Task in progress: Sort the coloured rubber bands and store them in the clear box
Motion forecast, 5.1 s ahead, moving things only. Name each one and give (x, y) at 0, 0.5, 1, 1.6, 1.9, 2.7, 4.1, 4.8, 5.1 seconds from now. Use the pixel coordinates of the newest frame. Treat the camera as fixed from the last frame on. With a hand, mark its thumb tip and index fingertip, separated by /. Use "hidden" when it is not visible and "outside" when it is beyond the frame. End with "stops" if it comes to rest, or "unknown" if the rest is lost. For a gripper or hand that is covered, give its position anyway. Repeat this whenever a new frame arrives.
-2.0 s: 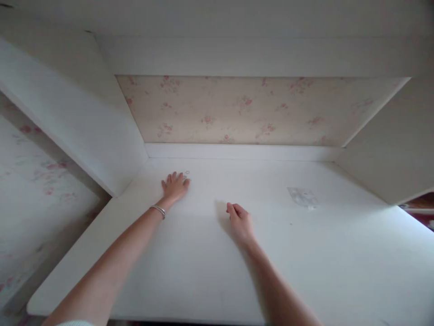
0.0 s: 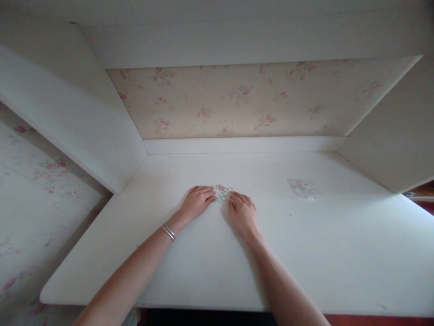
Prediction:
yellow rubber band: hidden (228, 201) (228, 201) (228, 202) (227, 203) (209, 222) stops
yellow rubber band: hidden (212, 200) (212, 200) (212, 200) (212, 200) (212, 200) (210, 200) (208, 222) (208, 220)
left hand: (215, 197)/(217, 194) (207, 208)/(211, 208) (207, 215)/(212, 215) (207, 216)/(210, 215) (206, 216)/(210, 215) (201, 207)/(206, 206) (210, 199)/(214, 201) (206, 224)/(210, 226) (206, 223)/(210, 224)
right hand: (232, 202)/(228, 197) (234, 201)/(230, 199) (222, 213)/(217, 211) (231, 207)/(229, 203) (228, 207)/(226, 207) (212, 222)/(209, 224) (231, 203)/(229, 204) stops

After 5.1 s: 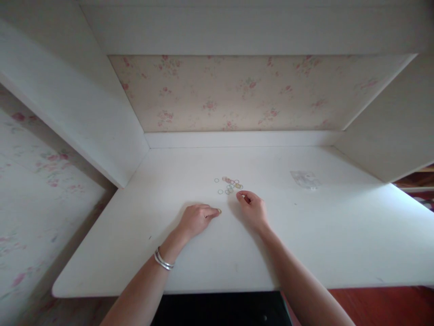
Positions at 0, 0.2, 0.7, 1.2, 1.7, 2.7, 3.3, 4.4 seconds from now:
yellow rubber band: (239, 187) (239, 187) (239, 187) (238, 187) (238, 187) (218, 211) (218, 210) hidden
left hand: (218, 214)/(222, 215) (218, 213)/(222, 214) (218, 213)/(221, 213) (217, 210)/(220, 211) (212, 204)/(214, 204) (211, 202)/(213, 202) (221, 201)/(222, 202) (238, 190)/(238, 191)
right hand: (239, 194)/(237, 196) (243, 193)/(240, 193) (244, 195)/(242, 188) (239, 189)/(238, 188) (243, 188)/(239, 189) (222, 212)/(218, 215) (258, 182)/(255, 181) (261, 181)/(256, 181)

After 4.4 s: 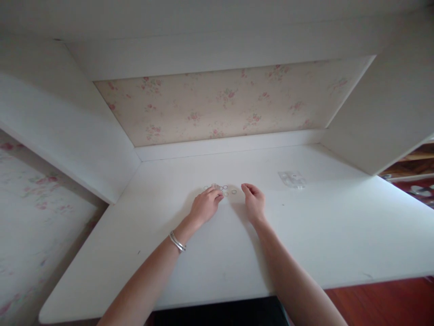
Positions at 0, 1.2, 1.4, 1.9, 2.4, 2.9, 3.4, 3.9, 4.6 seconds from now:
yellow rubber band: (227, 193) (224, 196) (214, 207) (204, 217) (204, 217) hidden hidden hidden hidden
green rubber band: hidden hidden hidden (213, 198) (213, 198) (217, 200) (219, 201) (219, 201) (212, 213)
left hand: (222, 196)/(223, 197) (204, 220)/(208, 219) (203, 219)/(207, 218) (196, 212)/(199, 214) stops
right hand: (244, 185)/(241, 186) (226, 199)/(224, 201) (216, 207)/(214, 210) (207, 218)/(204, 220) (217, 205)/(215, 206) (221, 204)/(220, 203) (222, 203)/(222, 206) (222, 203)/(221, 207) (216, 214)/(213, 217)

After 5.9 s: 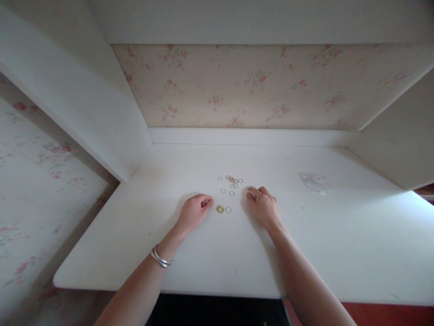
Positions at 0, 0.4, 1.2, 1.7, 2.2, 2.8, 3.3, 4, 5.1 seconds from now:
green rubber band: (223, 191) (223, 191) (225, 191) (224, 195) (230, 209) (230, 209) hidden hidden hidden
green rubber band: (232, 187) (232, 187) (232, 187) (232, 187) (232, 187) (232, 187) (233, 186) (232, 194) (229, 209)
left hand: (211, 201)/(213, 202) (212, 201)/(213, 203) (223, 192)/(225, 193) (220, 196)/(222, 197) (229, 207)/(230, 210) (217, 193)/(219, 195) (215, 192)/(216, 193) stops
right hand: (251, 194)/(248, 189) (248, 194)/(244, 191) (244, 192)/(239, 192) (244, 192)/(239, 192) (244, 193)/(238, 192) (243, 194)/(238, 193) (234, 187)/(233, 189) (233, 194)/(231, 195) (250, 192)/(248, 192)

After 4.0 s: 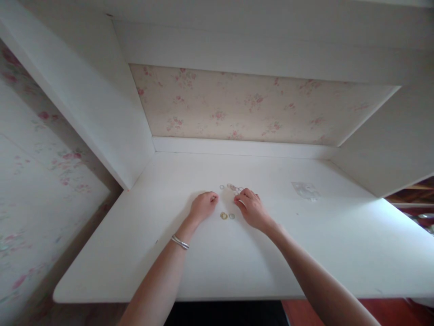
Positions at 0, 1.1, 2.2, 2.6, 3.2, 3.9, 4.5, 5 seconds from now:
green rubber band: (235, 201) (233, 216) hidden hidden hidden hidden hidden hidden
blue rubber band: hidden (249, 198) (239, 215) stops
blue rubber band: (222, 187) (222, 187) (222, 187) (222, 187) (222, 187) (231, 198) (242, 214) (243, 214)
left hand: (218, 198)/(218, 200) (219, 197)/(219, 199) (219, 199)/(219, 200) (219, 199)/(219, 200) (221, 195)/(221, 196) (234, 199)/(234, 200) (242, 213)/(244, 218) (242, 210)/(243, 213)
right hand: (237, 201)/(235, 202) (251, 200)/(249, 200) (243, 216)/(241, 218) (250, 205)/(246, 206) (254, 199)/(249, 200) stops

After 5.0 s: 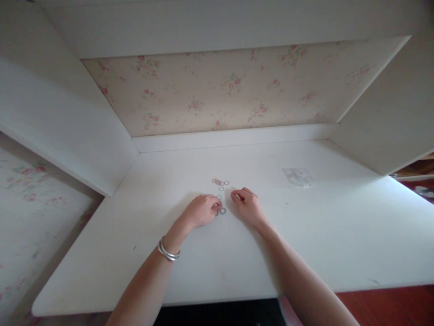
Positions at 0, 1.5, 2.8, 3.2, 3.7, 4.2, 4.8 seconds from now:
blue rubber band: (220, 197) (222, 211) (223, 211) hidden hidden hidden hidden
blue rubber band: (221, 188) (221, 188) (222, 188) (222, 205) (224, 211) (223, 210) hidden
left hand: (221, 207)/(223, 210) (199, 197)/(200, 197) (221, 191)/(221, 193) (222, 206)/(223, 209) (224, 211)/(226, 215) (194, 198)/(194, 199) (193, 199)/(195, 201)
right hand: (234, 195)/(230, 197) (224, 213)/(222, 215) (243, 188)/(238, 190) (242, 189)/(237, 191) (239, 191)/(235, 193) (236, 195)/(232, 196) (228, 184)/(226, 185)

